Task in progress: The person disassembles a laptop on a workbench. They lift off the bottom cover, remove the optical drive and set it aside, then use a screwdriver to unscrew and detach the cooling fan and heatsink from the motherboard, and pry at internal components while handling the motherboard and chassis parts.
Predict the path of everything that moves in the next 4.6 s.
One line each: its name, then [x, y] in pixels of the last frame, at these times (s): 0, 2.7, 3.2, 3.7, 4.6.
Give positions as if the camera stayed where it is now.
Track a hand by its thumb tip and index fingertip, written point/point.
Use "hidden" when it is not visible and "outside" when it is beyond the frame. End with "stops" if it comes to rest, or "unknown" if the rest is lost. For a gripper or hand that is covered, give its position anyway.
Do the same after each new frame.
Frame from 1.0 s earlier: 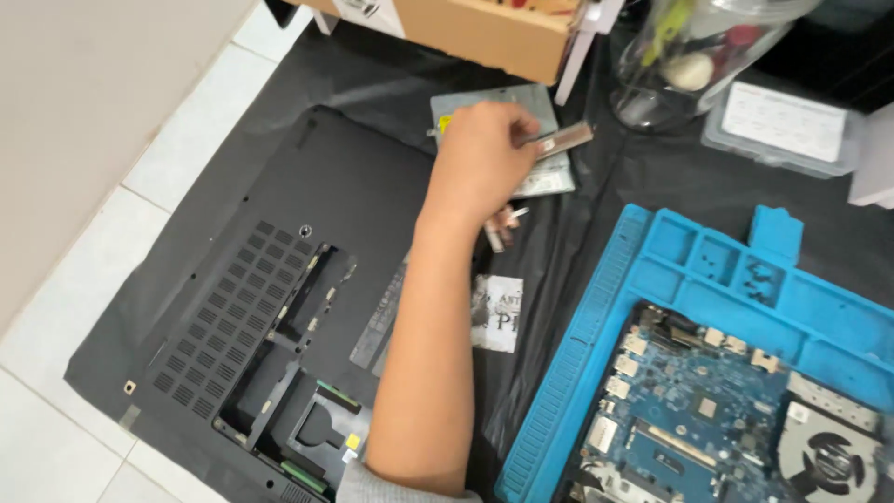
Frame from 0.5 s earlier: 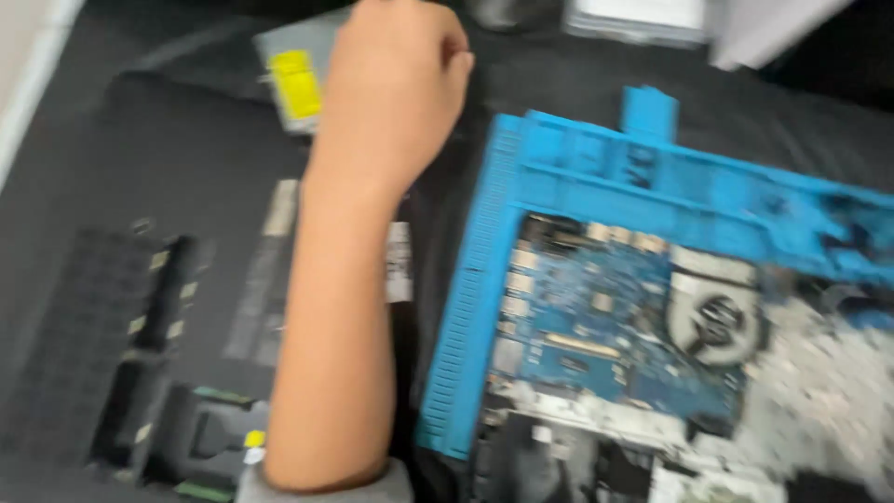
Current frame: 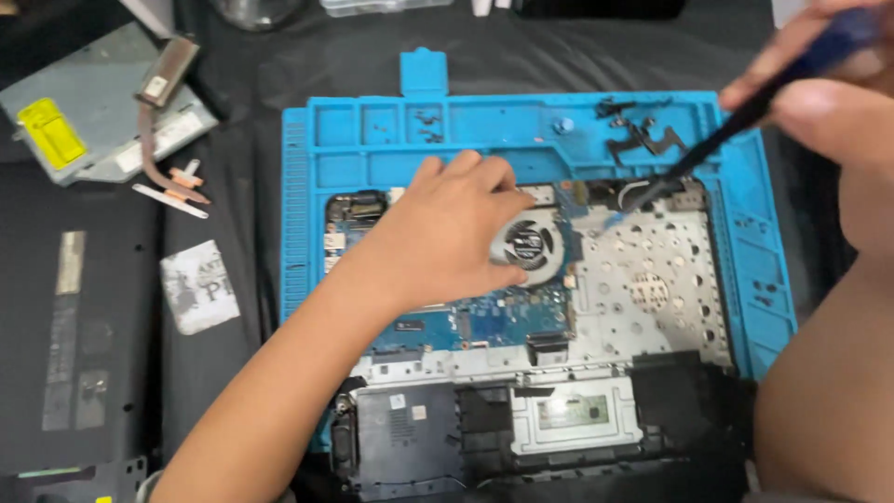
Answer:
black and blue screwdriver: [726, 133] [642, 124] hidden hidden [667, 146]
left hand: [518, 282]/[526, 216] [499, 285]/[517, 197] [502, 282]/[525, 190] [501, 285]/[528, 195] [501, 288]/[530, 196]
right hand: [814, 89]/[826, 31] [701, 104]/[653, 119] unknown

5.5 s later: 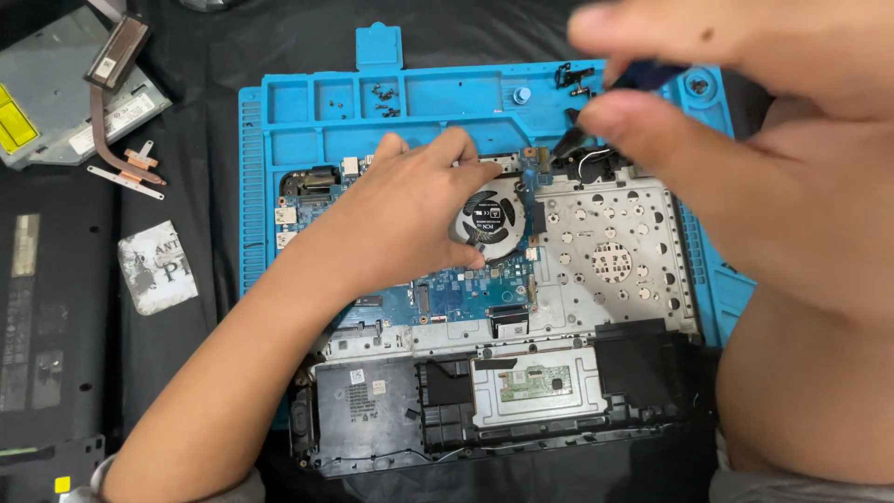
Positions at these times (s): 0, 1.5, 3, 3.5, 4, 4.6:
black and blue screwdriver: [601, 109] [593, 87] hidden hidden [587, 158] [547, 170]
left hand: [475, 268]/[500, 173] [475, 268]/[502, 173] [370, 125]/[364, 118] [328, 123]/[327, 114] [463, 196]/[460, 161] [458, 200]/[472, 171]
right hand: [596, 116]/[599, 35] [598, 89]/[600, 16] unknown

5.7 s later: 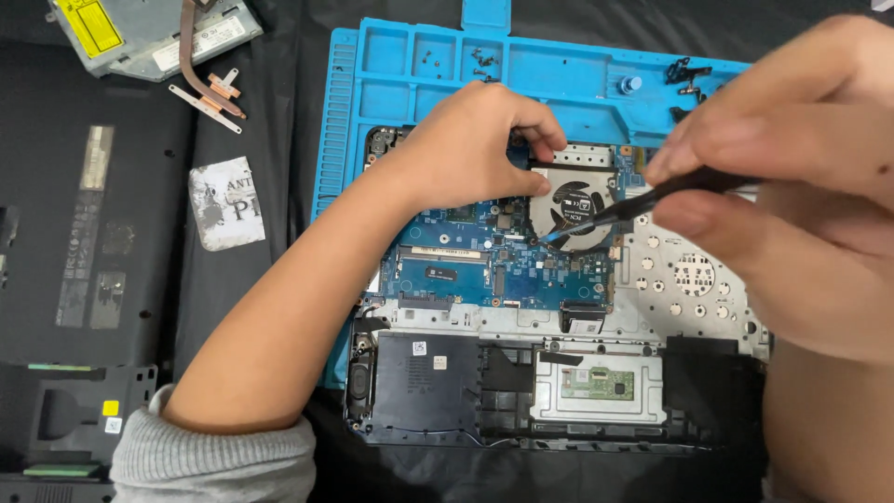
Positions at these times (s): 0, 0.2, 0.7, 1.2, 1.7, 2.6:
black and blue screwdriver: [657, 198] [648, 222] [659, 193] [673, 168] [664, 166] [676, 161]
left hand: [544, 190]/[552, 152] [545, 192]/[553, 153] [547, 192]/[554, 158] [549, 193]/[555, 156] [552, 194]/[554, 157] [489, 9]/[527, 25]
right hand: [668, 206]/[715, 139] [669, 230]/[693, 171] [671, 221]/[722, 101] [718, 171]/[773, 44] [703, 167]/[727, 116] [725, 163]/[739, 82]

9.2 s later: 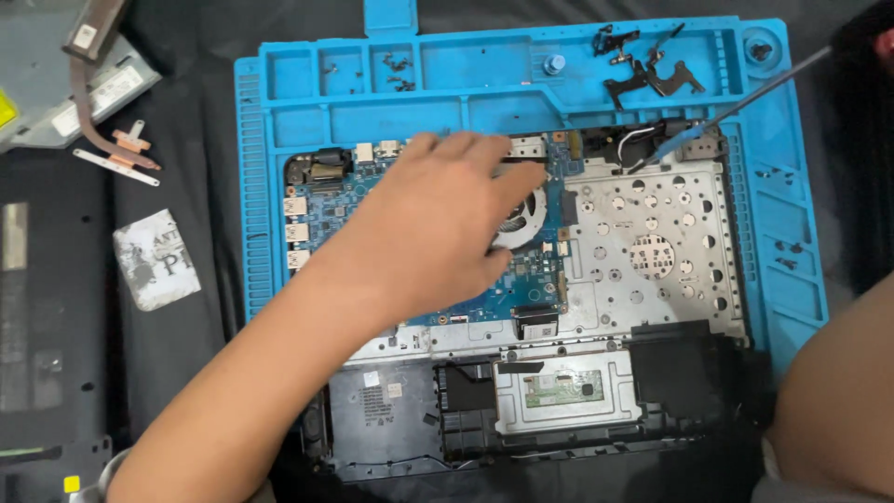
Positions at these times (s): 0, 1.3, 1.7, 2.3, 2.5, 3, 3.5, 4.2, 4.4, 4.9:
black and blue screwdriver: hidden hidden hidden hidden [669, 140] [650, 145] [684, 231] [723, 253] [708, 256] [768, 250]
laptop cooling fan: [508, 210] [86, 89] [44, 126] [44, 126] [44, 126] [44, 126] [44, 126] hidden hidden hidden
left hand: [498, 254]/[533, 172] [11, 201]/outside [334, 259]/[316, 174] [472, 239]/[472, 172] [477, 241]/[474, 175] [475, 240]/[474, 174] [475, 255]/[470, 180] [480, 249]/[481, 182] [481, 249]/[482, 182] [497, 249]/[504, 175]

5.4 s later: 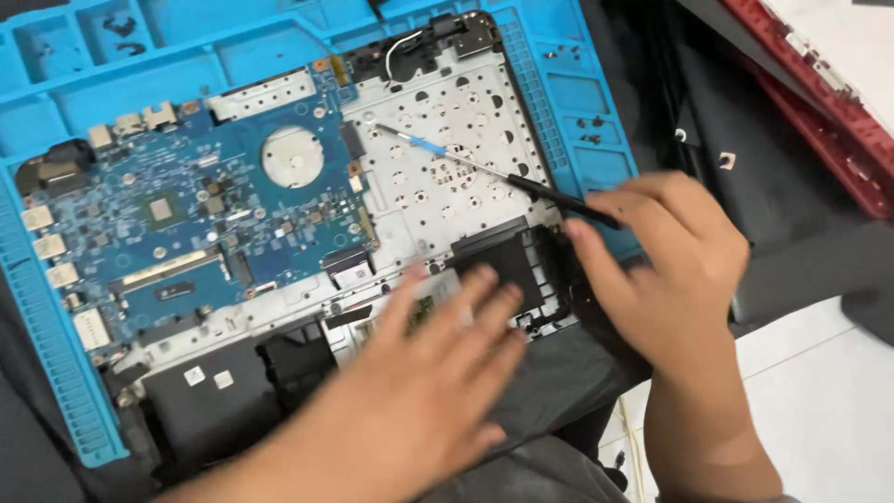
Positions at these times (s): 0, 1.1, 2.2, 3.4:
small black laptop speaker: hidden [631, 286] [616, 292] [540, 353]
left hand: [494, 430]/[506, 331] [534, 427]/[531, 344] [534, 427]/[528, 342] [431, 445]/[421, 365]
right hand: [574, 222]/[597, 201] [599, 288]/[594, 262] [584, 309]/[586, 270] [521, 358]/[522, 333]

